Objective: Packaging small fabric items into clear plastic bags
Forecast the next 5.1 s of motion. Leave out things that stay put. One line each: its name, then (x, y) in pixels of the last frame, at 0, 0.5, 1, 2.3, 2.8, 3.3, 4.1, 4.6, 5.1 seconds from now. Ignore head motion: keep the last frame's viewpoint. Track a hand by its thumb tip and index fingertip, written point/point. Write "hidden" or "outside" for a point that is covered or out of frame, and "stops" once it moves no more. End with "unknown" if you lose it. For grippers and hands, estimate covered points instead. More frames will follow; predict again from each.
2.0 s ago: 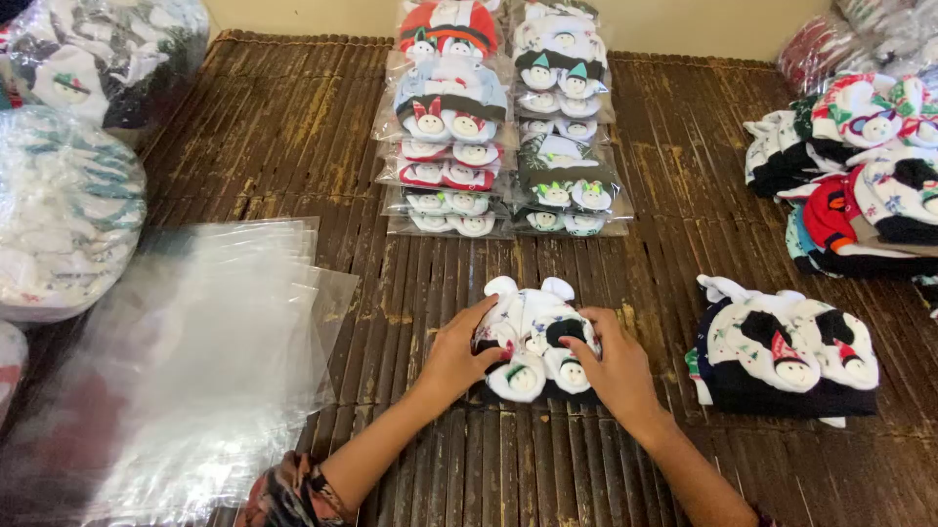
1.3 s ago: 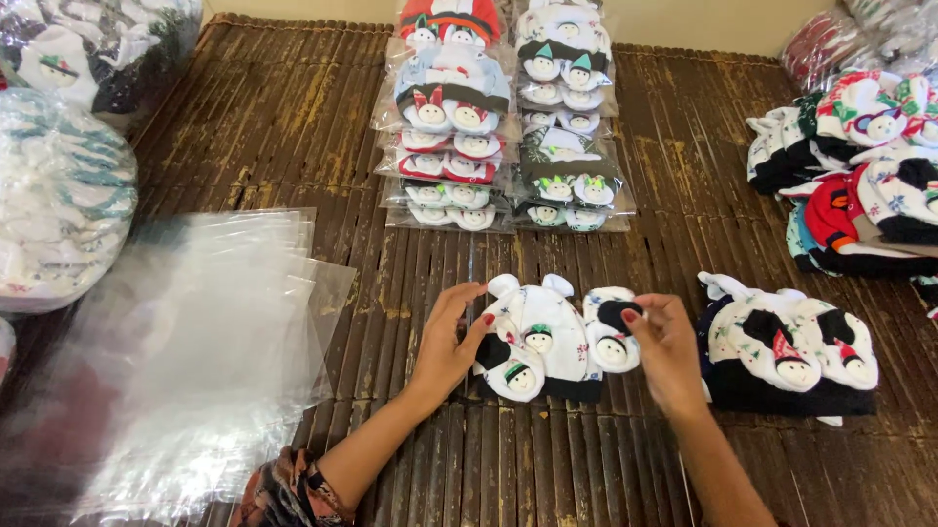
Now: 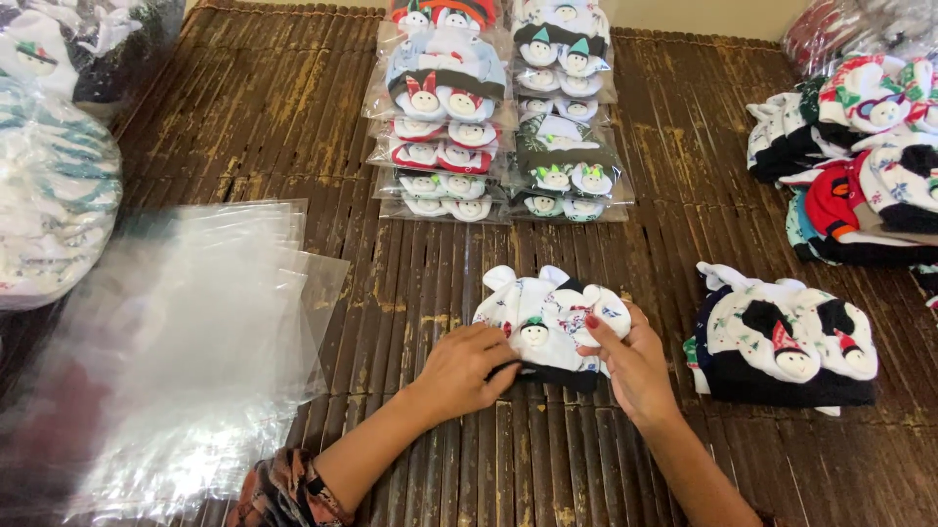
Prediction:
white bootie with green-hatted snowman: (592, 318) (602, 325) (542, 362) (507, 386) (507, 387) (503, 386) (523, 398) stops
white bootie with green-hatted snowman: hidden hidden (620, 337) (620, 337) (620, 337) (620, 337) (619, 329) (634, 357) (545, 410)
left hand: (512, 366)/(508, 362) (506, 347)/(504, 338) (514, 348)/(517, 339) (481, 379)/(501, 353) (480, 379)/(502, 353) (483, 379)/(496, 359) (532, 361)/(538, 355) (540, 356)/(550, 351) (545, 354)/(549, 353)
right hand: (591, 318)/(595, 305) (599, 329)/(611, 300) (558, 375)/(544, 343) (519, 385)/(523, 361) (506, 397)/(516, 378) (514, 383)/(521, 365) (627, 365)/(617, 336) (636, 376)/(643, 347) (547, 423)/(533, 396)

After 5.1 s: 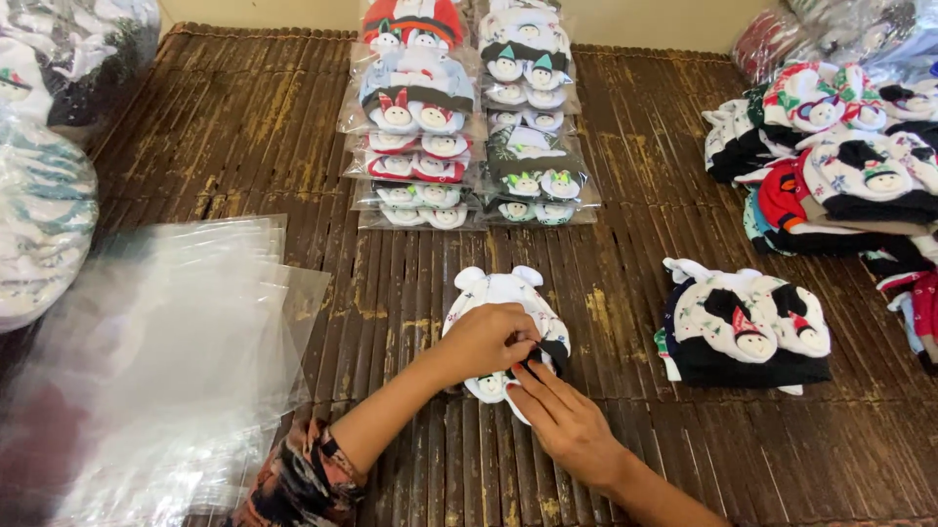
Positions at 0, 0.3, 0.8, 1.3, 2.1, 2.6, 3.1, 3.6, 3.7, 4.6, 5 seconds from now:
white bootie with green-hatted snowman: (488, 386) (488, 386) (488, 386) (488, 386) (488, 386) (503, 378) (510, 379) (514, 387) (511, 387) (496, 384) (496, 384)
white bootie with green-hatted snowman: (526, 398) (534, 387) (546, 368) (542, 373) (544, 369) (546, 370) (547, 371) (551, 376) stops
left hand: (524, 346)/(528, 345) (529, 345)/(531, 342) (514, 357)/(521, 354) (505, 369)/(506, 346) (493, 391)/(496, 361) (501, 366)/(508, 356) (514, 360)/(513, 348) (510, 372)/(513, 366) (498, 372)/(511, 364) (284, 335)/(268, 322) (205, 359)/(199, 357)
right hand: (529, 413)/(515, 387) (540, 387)/(532, 353) (587, 373)/(571, 358) (554, 369)/(546, 361) (548, 352)/(546, 344) (551, 348)/(548, 334) (575, 361)/(570, 349) (581, 370)/(578, 359) (579, 375)/(575, 362) (592, 362)/(581, 352) (589, 357)/(580, 350)

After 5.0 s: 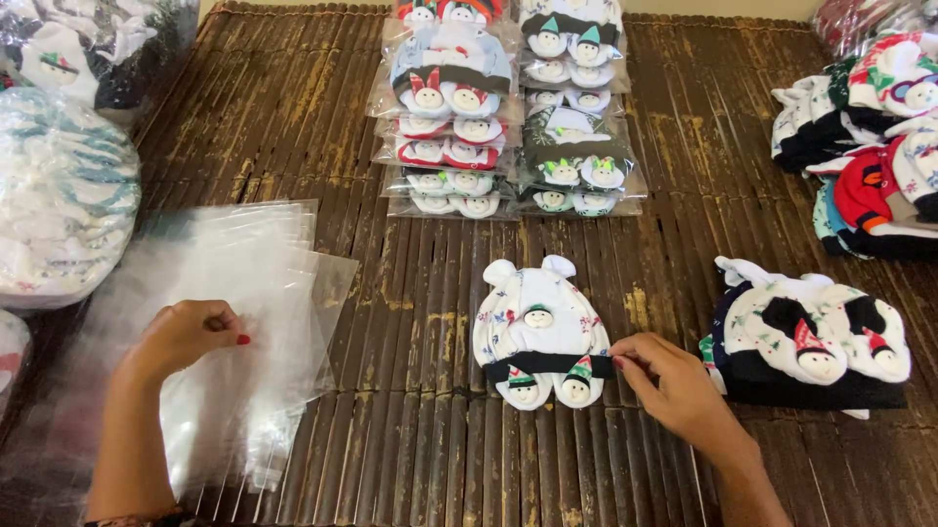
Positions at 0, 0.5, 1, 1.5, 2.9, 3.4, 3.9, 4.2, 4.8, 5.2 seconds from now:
white baby hat with round ears: (541, 322) (541, 322) (541, 322) (541, 322) (652, 434) (605, 417) (608, 411) (602, 406) (588, 394) (564, 381)
white bootie with green-hatted snowman: (523, 389) (523, 389) (523, 389) hidden (619, 499) (582, 474) (576, 473) (577, 471) (574, 467) (557, 449)
white bootie with green-hatted snowman: (577, 388) (577, 388) (577, 388) (577, 388) (704, 512) hidden hidden hidden (624, 461) (600, 425)
clear plastic bag: (227, 366) (310, 362) (492, 374) (532, 325) (529, 304) (527, 303) (523, 296) (541, 304) (536, 318) (534, 320)
left hand: (240, 343)/(235, 340) (403, 271)/(397, 255) (557, 321)/(556, 276) (539, 388)/(555, 342) (555, 382)/(571, 378) (541, 380)/(548, 365) (562, 372)/(591, 331) (585, 375)/(612, 339) (572, 399)/(576, 357) (562, 399)/(581, 362)
right hand: (624, 366)/(615, 358) (545, 391)/(529, 368) (548, 391)/(537, 390) (605, 351)/(598, 364) (692, 440)/(693, 388) (565, 428)/(569, 385) (552, 412)/(560, 394) (558, 421)/(560, 397) (622, 428)/(638, 408) (607, 395)/(605, 372)

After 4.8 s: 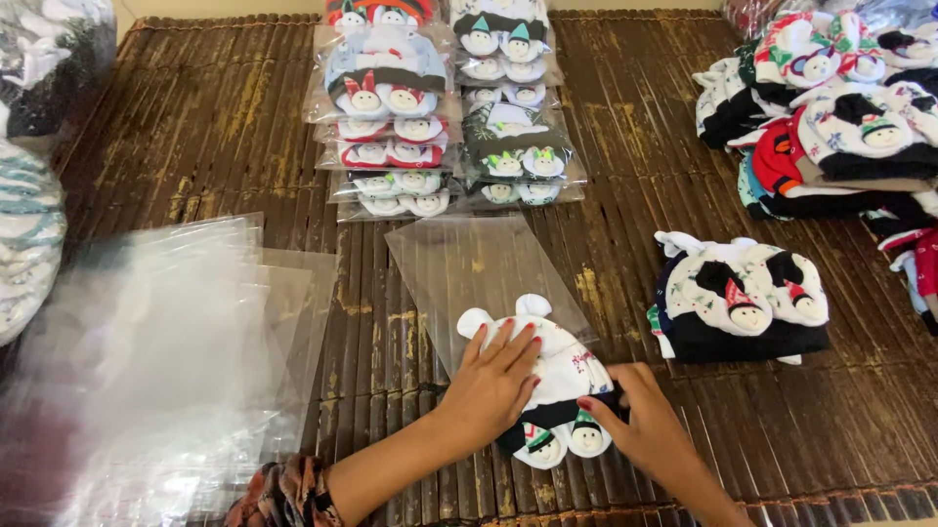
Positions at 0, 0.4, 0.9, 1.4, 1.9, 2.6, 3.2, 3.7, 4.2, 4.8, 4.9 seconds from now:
white baby hat with round ears: (538, 369) (515, 357) (509, 333) (507, 326) (506, 298) (517, 344) (505, 321) (497, 305) (493, 273) stops
white bootie with green-hatted snowman: (541, 446) (524, 430) (529, 405) (531, 397) (507, 362) (514, 420) hidden hidden hidden (490, 329) (490, 329)
white bootie with green-hatted snowman: (588, 435) (562, 403) (561, 377) (562, 376) (542, 351) (559, 413) (546, 372) hidden hidden (530, 321) (530, 321)
clear plastic bag: (494, 307) (492, 310) (493, 307) (490, 302) (490, 291) (512, 328) (505, 322) stops
left hand: (534, 382)/(534, 341) (524, 383)/(539, 345) (537, 395)/(544, 348) (522, 407)/(526, 348) (505, 382)/(506, 319) (506, 431)/(520, 366) (517, 393)/(526, 346) (512, 395)/(538, 355) (512, 393)/(533, 355) (443, 362)/(425, 311) (452, 359)/(430, 313)
right hand: (584, 405)/(598, 384) (567, 374)/(564, 353) (580, 358)/(583, 336) (584, 392)/(568, 319) (560, 370)/(550, 309) (593, 413)/(570, 365) (582, 407)/(589, 368) (500, 390)/(489, 334) (478, 340)/(475, 296) (613, 333)/(600, 339) (589, 322)/(588, 328)

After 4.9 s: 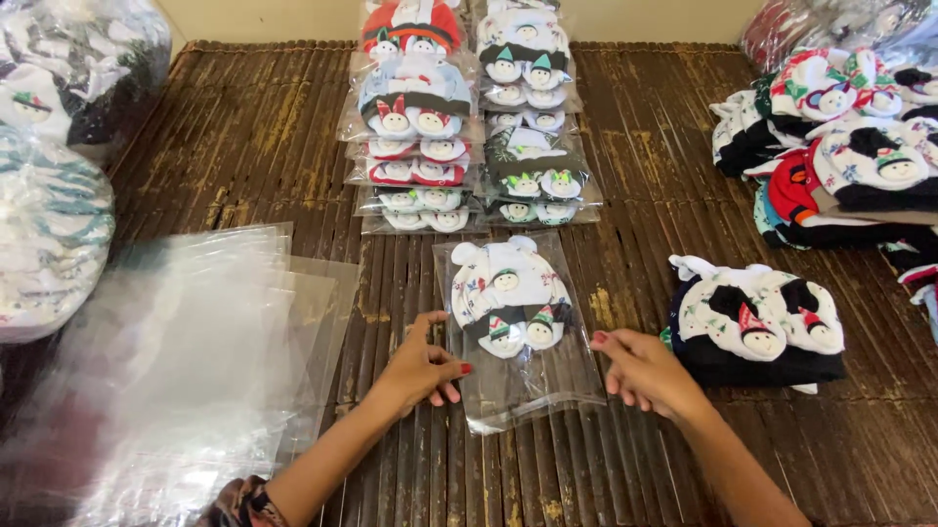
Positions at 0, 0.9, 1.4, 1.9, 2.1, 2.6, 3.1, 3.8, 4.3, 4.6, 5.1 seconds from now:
white baby hat with round ears: (507, 284) (509, 285) (508, 279) (509, 292) (510, 293) (568, 203) (547, 147) (537, 136) stops
white bootie with green-hatted snowman: (503, 338) (500, 339) (502, 307) (496, 343) (496, 344) (544, 257) (537, 184) (526, 167) stops
white bootie with green-hatted snowman: (542, 332) (539, 336) (547, 306) (538, 343) (537, 344) (590, 262) (571, 187) (562, 170) stops
clear plastic bag: (517, 331) (516, 330) (517, 291) (512, 310) (510, 309) (571, 219) (549, 163) (540, 148) stops
white baby hat with pointed ears: (759, 326) (759, 326) (759, 326) (759, 326) (759, 326) (759, 326) (759, 326) (759, 326) (762, 319) (762, 306) (594, 286)
white bootie with red-hatted snowman: (749, 325) (749, 325) (749, 325) (749, 325) (749, 325) (749, 325) (749, 325) (749, 325) (746, 310) (735, 308) (615, 335)
white bootie with red-hatted snowman: (811, 318) (811, 318) (811, 318) (811, 318) (811, 318) (811, 318) (811, 318) (812, 309) (813, 303) (810, 302) (730, 319)
left hand: (465, 366)/(444, 320) (454, 358)/(453, 356) (441, 327)/(444, 329) (437, 342)/(439, 344) (454, 338)/(439, 308) (500, 243)/(510, 216) (509, 188)/(509, 181) (503, 250)/(508, 206) (535, 345)/(546, 312) (529, 367)/(540, 336) (485, 314)/(507, 333)
right hand: (601, 335)/(600, 342) (588, 341)/(587, 349) (605, 317)/(598, 321) (591, 331)/(588, 335) (572, 328)/(584, 312) (640, 264)/(635, 229) (598, 191)/(590, 166) (688, 237)/(668, 208) (727, 368)/(716, 312) (755, 333)/(743, 300) (621, 294)/(593, 288)

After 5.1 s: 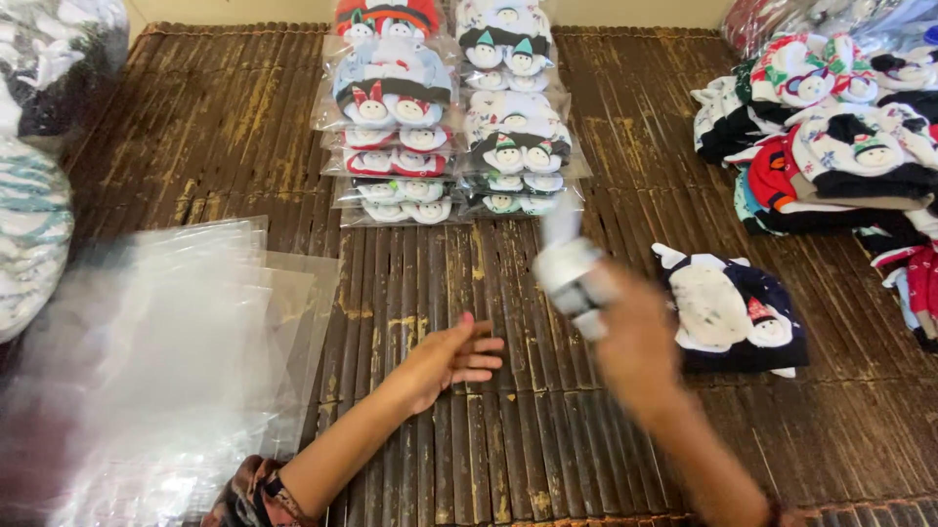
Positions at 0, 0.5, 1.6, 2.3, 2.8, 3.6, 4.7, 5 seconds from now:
white baby hat with pointed ears: (575, 278) (499, 343) (489, 325) (487, 319) (490, 322) (486, 319) (487, 309) (487, 309)
white bootie with red-hatted snowman: (597, 326) (482, 356) (463, 333) (521, 298) (560, 310) (466, 373) (473, 365) (469, 364)
white bootie with red-hatted snowman: (709, 305) (709, 305) (564, 318) stops
left hand: (466, 309)/(489, 327) (469, 334)/(465, 296) (434, 301)/(427, 276) (489, 352)/(466, 343) (470, 347)/(468, 340) (458, 322)/(458, 321) (467, 331)/(471, 313) (456, 342)/(474, 325)
right hand: (602, 285)/(574, 280) (560, 325)/(555, 315) (577, 317)/(584, 280) (525, 293)/(517, 291) (564, 300)/(567, 297) (457, 407)/(467, 360) (487, 368)/(482, 362) (488, 367)/(483, 362)

